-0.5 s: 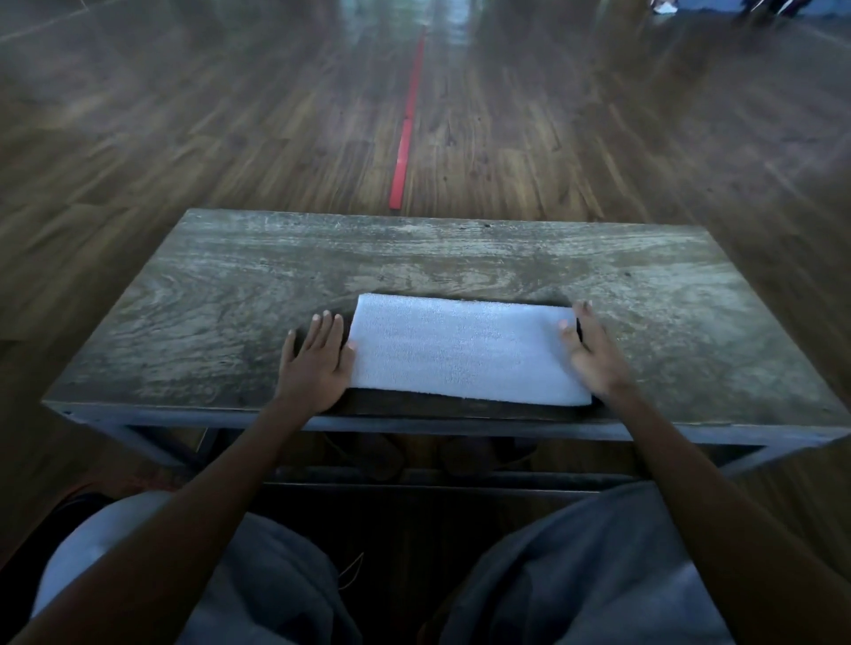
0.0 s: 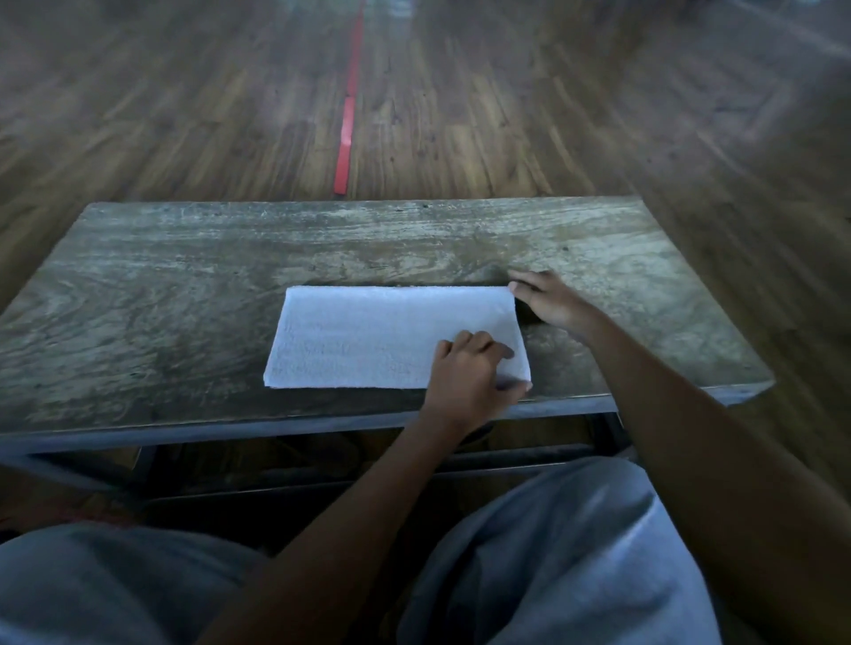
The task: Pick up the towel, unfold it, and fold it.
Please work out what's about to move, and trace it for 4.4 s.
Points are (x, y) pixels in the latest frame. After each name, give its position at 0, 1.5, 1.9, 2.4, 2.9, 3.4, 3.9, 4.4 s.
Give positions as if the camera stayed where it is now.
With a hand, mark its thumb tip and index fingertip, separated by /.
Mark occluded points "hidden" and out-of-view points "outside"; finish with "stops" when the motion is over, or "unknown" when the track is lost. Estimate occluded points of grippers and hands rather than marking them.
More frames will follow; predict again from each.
white towel with checkered stripe: (398, 336) (351, 335) (351, 335) (368, 367) (362, 362) (359, 357) (344, 346) (347, 347)
left hand: (525, 386)/(507, 359) (260, 337)/(261, 349) (252, 339)/(254, 345) (289, 329)/(294, 331) (294, 316)/(294, 320) (286, 312)/(289, 310) (291, 404)/(294, 387) (311, 411)/(311, 399)
right hand: (509, 281)/(506, 273) (328, 268)/(319, 271) (317, 274)/(315, 273) (388, 318)/(381, 310) (389, 306)/(384, 305) (343, 341)/(351, 301) (303, 357)/(325, 304) (304, 351)/(326, 300)

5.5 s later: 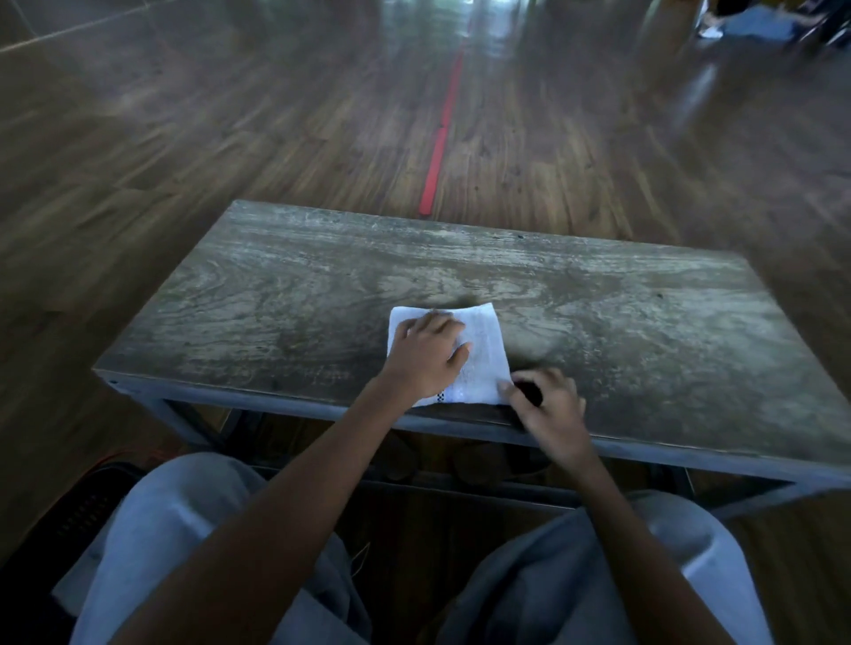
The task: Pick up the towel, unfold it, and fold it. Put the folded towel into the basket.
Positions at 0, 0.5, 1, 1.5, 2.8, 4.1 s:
white towel with checkered stripe: (449, 354) (448, 357) (447, 356) (444, 354) (323, 366) (93, 563)
left hand: (465, 344)/(462, 322) (469, 350)/(460, 314) (458, 342)/(453, 313) (431, 356)/(411, 317) (256, 362)/(240, 322) (53, 618)/(29, 594)
right hand: (502, 384)/(504, 382) (493, 378)/(500, 405) (494, 370)/(518, 395) (462, 364)/(476, 328) (382, 322)/(369, 306) (123, 511)/(107, 505)

